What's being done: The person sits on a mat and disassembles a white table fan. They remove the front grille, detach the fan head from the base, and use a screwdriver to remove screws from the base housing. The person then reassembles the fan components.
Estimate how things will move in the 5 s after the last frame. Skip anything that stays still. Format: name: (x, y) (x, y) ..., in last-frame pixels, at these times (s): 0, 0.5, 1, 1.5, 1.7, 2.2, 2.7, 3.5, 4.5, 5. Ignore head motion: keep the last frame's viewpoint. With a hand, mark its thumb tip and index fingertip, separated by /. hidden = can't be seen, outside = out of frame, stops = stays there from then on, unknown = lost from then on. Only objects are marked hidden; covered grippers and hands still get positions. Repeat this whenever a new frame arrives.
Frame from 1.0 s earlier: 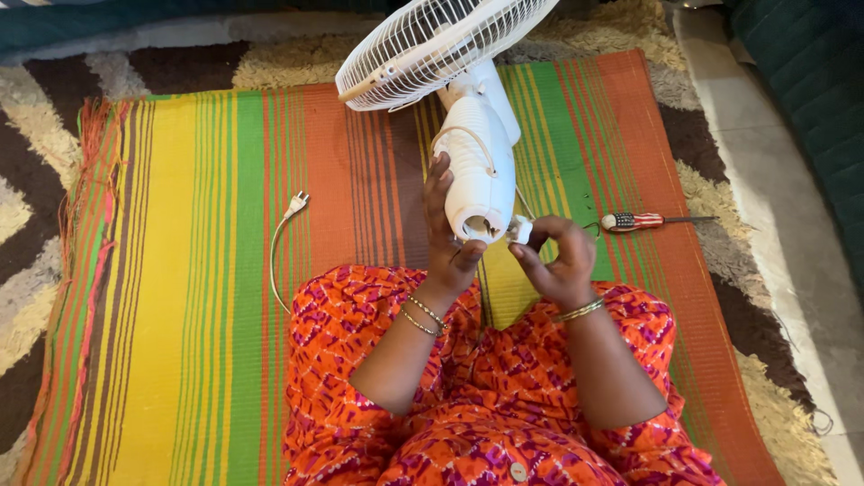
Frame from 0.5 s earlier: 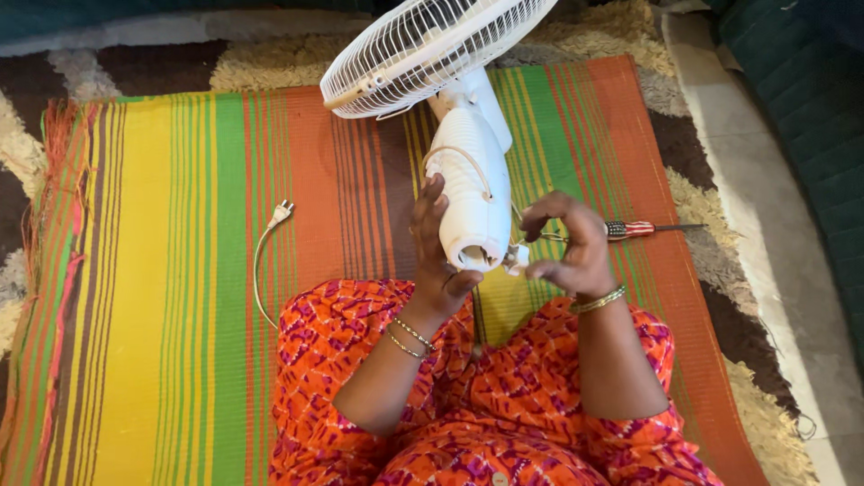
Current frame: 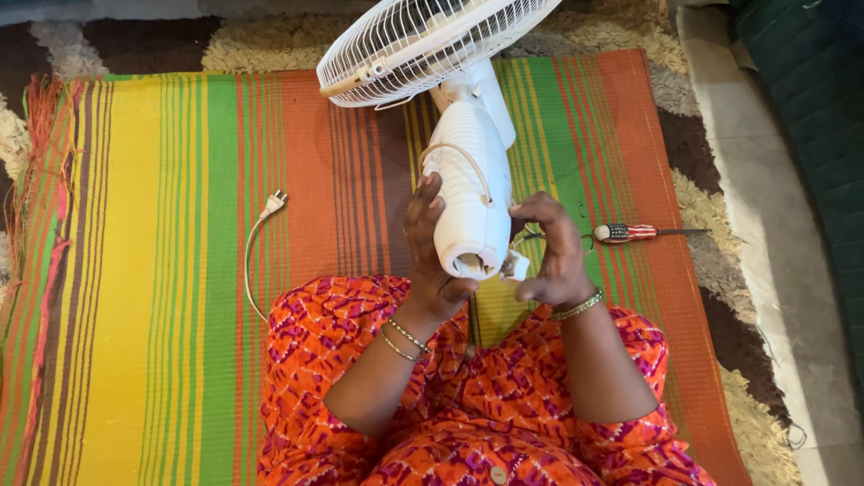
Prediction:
right hand: (526, 288)/(519, 215) (521, 257)/(517, 212) (531, 246)/(515, 212) (520, 231)/(518, 214) (529, 249)/(523, 221) (533, 274)/(518, 249) (524, 284)/(521, 249) (519, 288)/(539, 256) (523, 279)/(528, 241) (513, 290)/(548, 250)

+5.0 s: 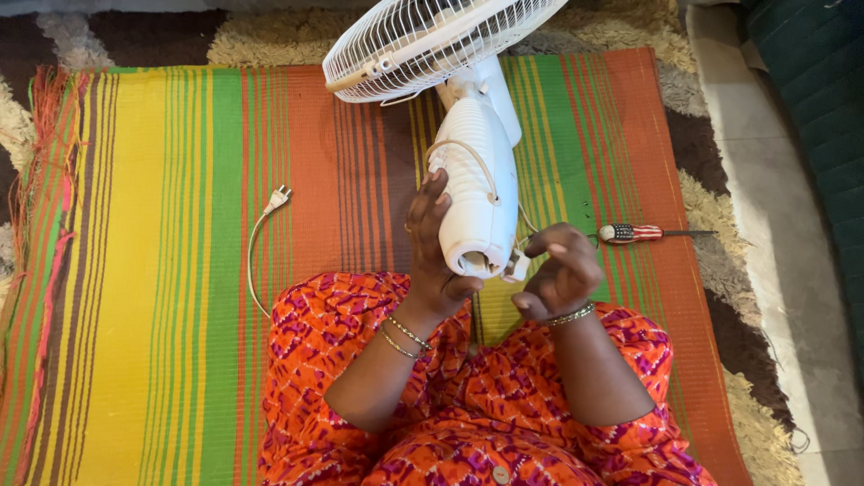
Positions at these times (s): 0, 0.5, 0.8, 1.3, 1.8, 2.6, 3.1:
white table fan: (462, 103) (461, 103) (465, 103) (464, 103) (461, 103) (478, 97) (485, 104)
small white fan knob: (517, 267) (517, 266) (514, 264) (516, 264) (507, 261) (495, 262) (498, 259)
left hand: (476, 286)/(449, 195) (476, 286)/(448, 196) (473, 283)/(447, 194) (476, 285)/(449, 195) (468, 279)/(442, 190) (464, 255)/(432, 190) (470, 253)/(443, 185)
right hand: (517, 289)/(553, 250) (531, 276)/(539, 236) (523, 265)/(528, 239) (516, 276)/(516, 248) (488, 287)/(513, 250) (509, 232)/(491, 279) (476, 274)/(511, 247)

